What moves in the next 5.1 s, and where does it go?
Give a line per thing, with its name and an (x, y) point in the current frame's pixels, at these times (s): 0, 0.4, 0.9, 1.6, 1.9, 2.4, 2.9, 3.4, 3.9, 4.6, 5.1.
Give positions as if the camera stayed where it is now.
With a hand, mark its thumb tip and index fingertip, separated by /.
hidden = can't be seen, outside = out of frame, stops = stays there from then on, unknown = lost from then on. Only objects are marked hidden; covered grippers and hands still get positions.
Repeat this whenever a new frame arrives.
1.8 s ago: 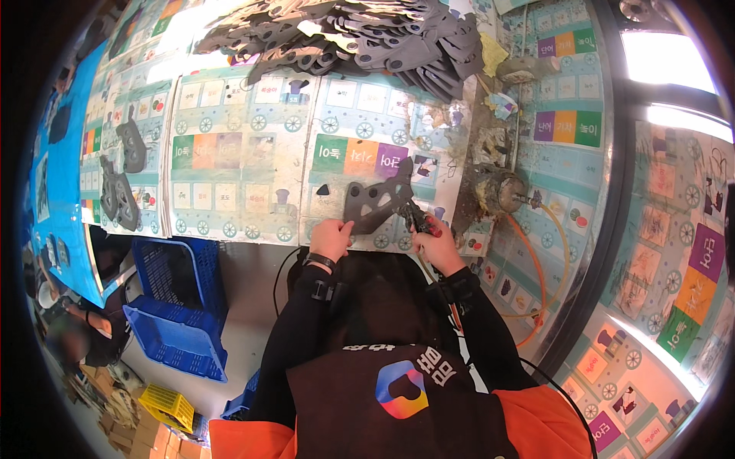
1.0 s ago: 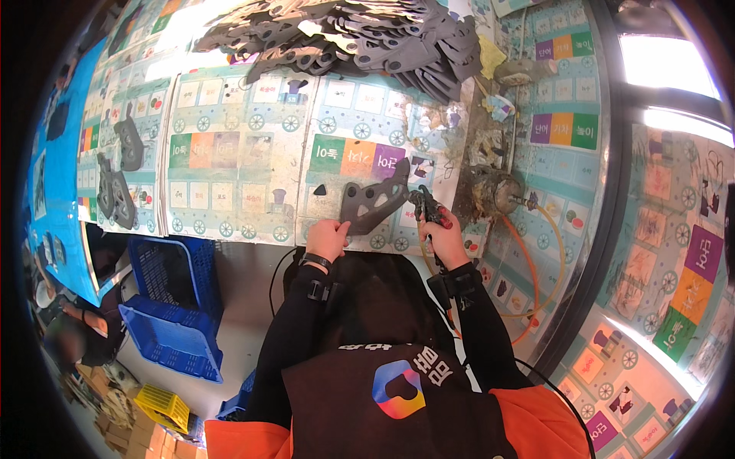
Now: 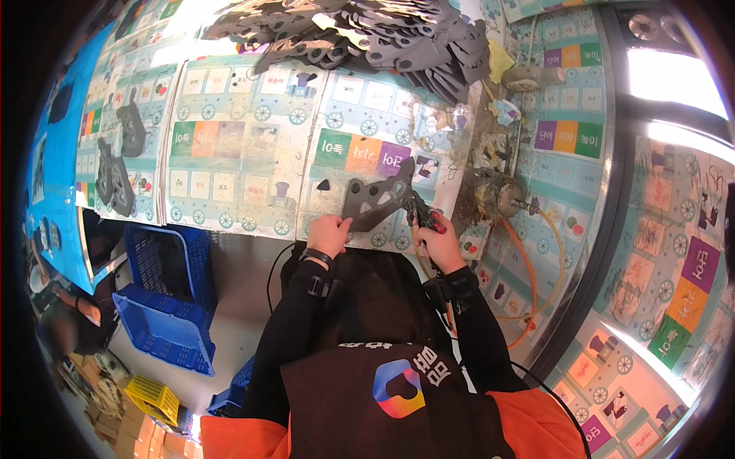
black and red spray gun: (420, 211) (411, 213) (405, 223) (393, 226) (440, 218) (431, 205) (449, 222) (440, 221) (408, 232) (389, 227) (384, 229)
dark gray cutout shoe panel: (379, 196) (377, 196) (377, 197) (377, 194) (373, 201) (138, 78) stops
dark gray cutout shoe panel: hidden hidden hidden hidden hidden hidden (305, 54) (287, 112) (374, 191) stops
left hand: (351, 219)/(346, 234) (351, 219)/(346, 234) (352, 219)/(347, 233) (351, 216)/(347, 232) (354, 216)/(350, 220) (174, 115)/(178, 120) (292, 39)/(293, 47) (261, 131)/(255, 128) (347, 212)/(342, 211) (343, 214)/(336, 226) (342, 213)/(337, 224)
right hand: (418, 232)/(415, 220) (411, 232)/(408, 223) (403, 242)/(399, 230) (394, 244)/(388, 234) (428, 235)/(423, 220) (434, 229)/(428, 213) (443, 244)/(441, 226) (437, 245)/(438, 217) (409, 254)/(404, 236) (389, 243)/(387, 223) (382, 242)/(377, 226)

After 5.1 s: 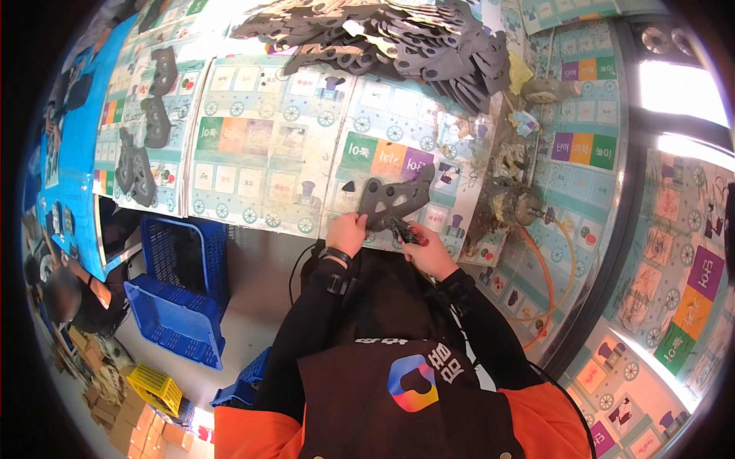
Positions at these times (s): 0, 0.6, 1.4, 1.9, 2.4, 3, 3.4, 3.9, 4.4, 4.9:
black and red spray gun: (404, 232) (412, 228) (434, 218) (443, 210) (440, 208) (433, 211) (426, 213) (420, 222) (414, 218) (405, 226)
right hand: (402, 245)/(398, 228) (412, 246)/(407, 233) (432, 238)/(430, 229) (440, 231)/(440, 223) (436, 227)/(435, 219) (432, 233)/(430, 222) (427, 233)/(424, 223) (419, 240)/(415, 232) (414, 237)/(410, 227) (406, 244)/(400, 231)

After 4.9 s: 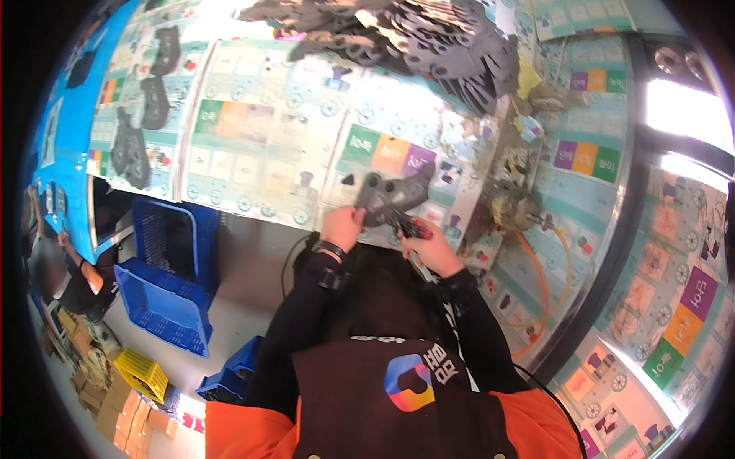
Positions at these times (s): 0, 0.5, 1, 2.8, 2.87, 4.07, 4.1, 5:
black and red spray gun: (409, 227) (478, 206) (470, 210) (425, 237) (421, 238) (402, 233) (402, 233) (431, 224)
dark gray cutout shoe panel: (394, 193) (256, 63) (200, 39) stops
left hand: (367, 214)/(360, 223) (237, 98)/(248, 104) (342, 81)/(340, 89) (371, 221)/(368, 223) (368, 220)/(363, 225) (367, 227)/(359, 227) stops
right hand: (408, 245)/(404, 232) (476, 227)/(471, 211) (466, 234)/(466, 217) (426, 260)/(423, 234) (419, 259)/(417, 234) (405, 250)/(401, 234) (405, 250)/(401, 235) (428, 244)/(426, 235)

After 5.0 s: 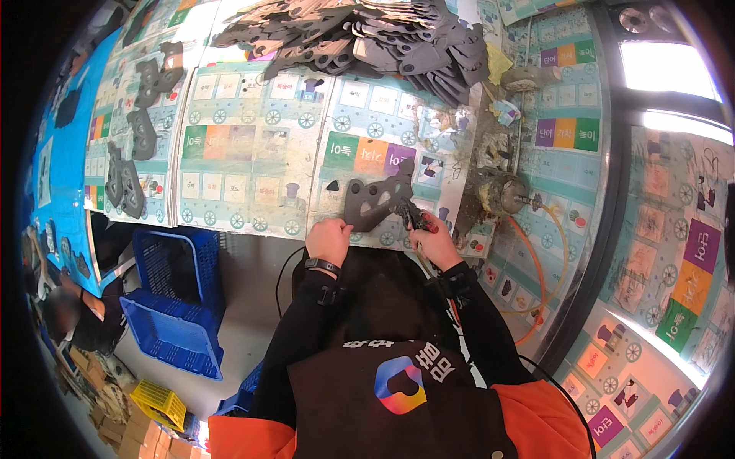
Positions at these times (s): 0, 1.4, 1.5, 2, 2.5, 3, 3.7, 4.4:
black and red spray gun: (415, 216) (424, 206) (422, 207) (419, 206) (412, 214) (407, 216) (393, 221) (455, 191)
dark gray cutout shoe panel: (379, 196) (378, 198) (378, 197) (379, 198) (379, 197) (379, 196) (380, 195) (160, 96)
left hand: (352, 227)/(344, 229) (351, 227)/(344, 230) (352, 227)/(344, 230) (351, 228)/(344, 231) (352, 227)/(344, 230) (351, 227)/(344, 230) (350, 225)/(343, 229) (142, 146)/(145, 146)
right hand: (414, 236)/(411, 227) (424, 225)/(422, 218) (424, 228)/(421, 221) (419, 225)/(417, 218) (412, 234)/(409, 226) (407, 236)/(403, 228) (397, 240)/(391, 230) (455, 211)/(448, 193)

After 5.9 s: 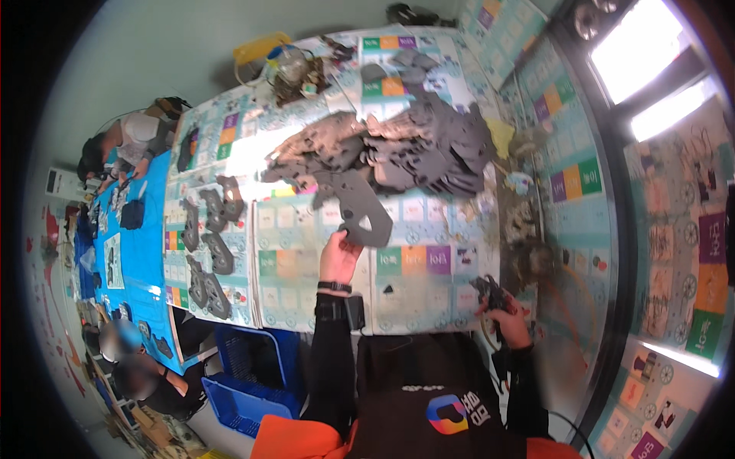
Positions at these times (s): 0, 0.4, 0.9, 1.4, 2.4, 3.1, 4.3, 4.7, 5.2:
black and red spray gun: (491, 294) (484, 293) (463, 310) (444, 318) (437, 315) (449, 308) (467, 288) (462, 289) (462, 294)
dark gray cutout shoe panel: (357, 207) (426, 289) (426, 294) (423, 296) (420, 295) (421, 296) hidden (420, 296) (420, 296)
left hand: (342, 228)/(347, 225) (405, 290)/(405, 289) (412, 320)/(405, 318) stops
right hand: (490, 314)/(486, 298) (483, 312)/(479, 298) (464, 326)/(459, 314) (450, 333)/(445, 320) (443, 330)/(437, 316) (452, 323)/(448, 317) (468, 305)/(466, 298) (464, 305)/(463, 300) (464, 311)/(462, 304)

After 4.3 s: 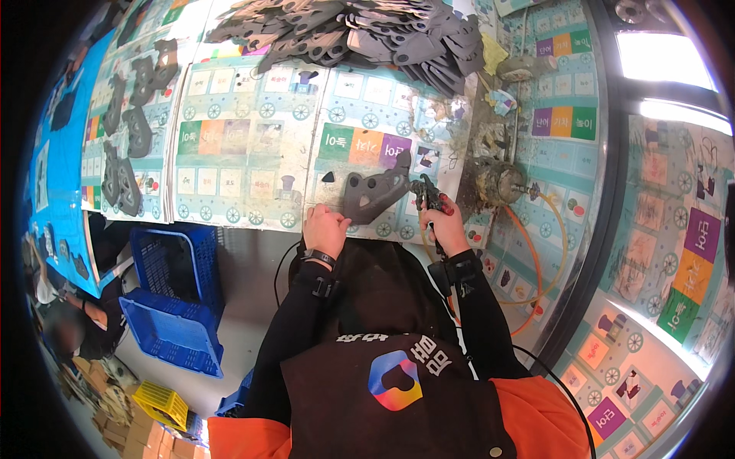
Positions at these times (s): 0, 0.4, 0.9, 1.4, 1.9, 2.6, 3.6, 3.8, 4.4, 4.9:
black and red spray gun: (428, 195) (423, 194) (420, 201) (415, 199) (407, 213) (396, 212) (454, 192) (469, 199) (464, 185) (450, 193)
dark gray cutout shoe panel: hidden (375, 190) (375, 190) (375, 189) (374, 190) (372, 191) (375, 191) (351, 176) (149, 170) (147, 178)
right hand: (426, 214)/(425, 206) (422, 213)/(421, 207) (420, 221)/(417, 213) (415, 217)/(412, 211) (407, 231)/(404, 224) (397, 229)/(392, 221) (450, 211)/(445, 197) (461, 212)/(463, 196) (463, 204)/(461, 187) (445, 214)/(445, 198)

